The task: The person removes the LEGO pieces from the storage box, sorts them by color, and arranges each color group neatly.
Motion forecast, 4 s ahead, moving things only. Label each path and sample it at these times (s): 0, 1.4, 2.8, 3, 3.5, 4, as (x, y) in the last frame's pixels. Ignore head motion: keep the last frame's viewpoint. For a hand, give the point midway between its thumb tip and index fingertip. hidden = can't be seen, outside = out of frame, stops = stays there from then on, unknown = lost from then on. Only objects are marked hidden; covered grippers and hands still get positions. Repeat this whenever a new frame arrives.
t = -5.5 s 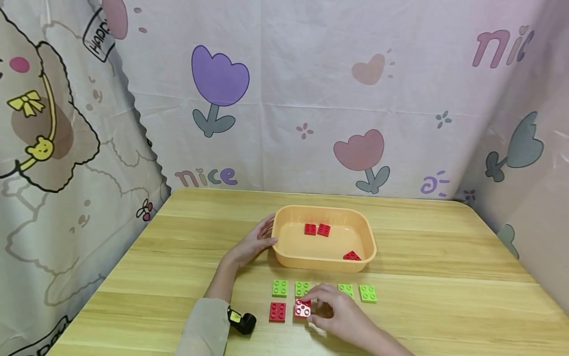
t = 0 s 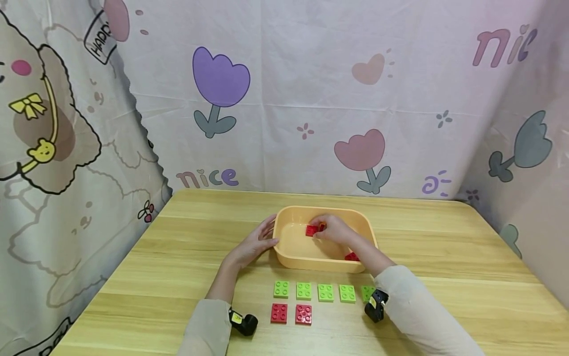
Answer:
red square LEGO brick: (312, 230) (315, 231) (326, 249) (328, 256) (331, 278) (331, 296)
right hand: (307, 233) (311, 233) (324, 254) (326, 260) (329, 283) (330, 302)

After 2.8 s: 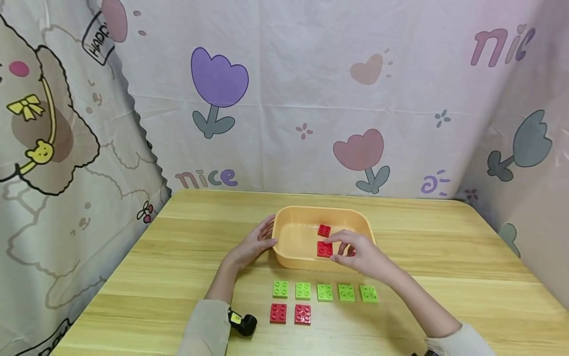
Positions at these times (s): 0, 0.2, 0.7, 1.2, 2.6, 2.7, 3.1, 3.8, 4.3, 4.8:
red square LEGO brick: (325, 249) (326, 256) (329, 278) (330, 296) (327, 314) stops
right hand: (322, 254) (325, 260) (328, 282) (328, 302) (323, 319) stops

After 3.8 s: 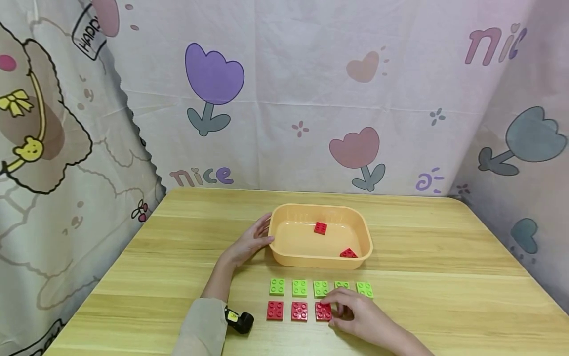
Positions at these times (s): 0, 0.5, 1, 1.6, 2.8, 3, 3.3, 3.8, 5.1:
right hand: (319, 317) (319, 317) (319, 315) (323, 303) (318, 235) (318, 230) stops

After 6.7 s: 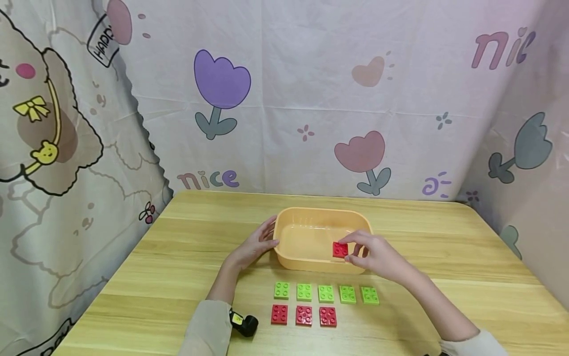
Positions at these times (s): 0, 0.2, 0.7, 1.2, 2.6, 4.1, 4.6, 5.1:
red square LEGO brick: (340, 249) (343, 256) (349, 275) (352, 292) (351, 317) stops
right hand: (338, 254) (342, 260) (348, 279) (350, 296) (348, 322) stops

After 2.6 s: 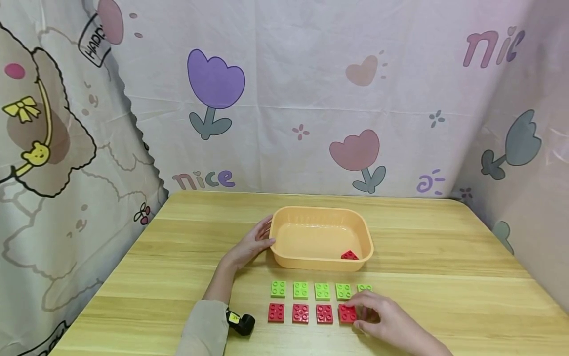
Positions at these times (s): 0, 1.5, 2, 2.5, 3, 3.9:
right hand: (344, 319) (344, 321) (344, 321) (345, 317) (351, 294) (332, 249)

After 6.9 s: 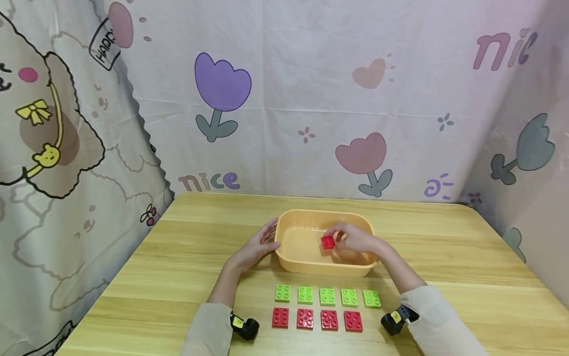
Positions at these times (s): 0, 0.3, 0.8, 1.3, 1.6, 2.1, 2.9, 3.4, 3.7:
red square LEGO brick: (328, 242) (331, 242) (338, 244) (347, 250) (352, 257) (364, 270) (372, 294) (375, 309) (378, 314)
right hand: (327, 245) (329, 245) (335, 247) (345, 254) (350, 260) (362, 274) (369, 298) (373, 312) (375, 318)

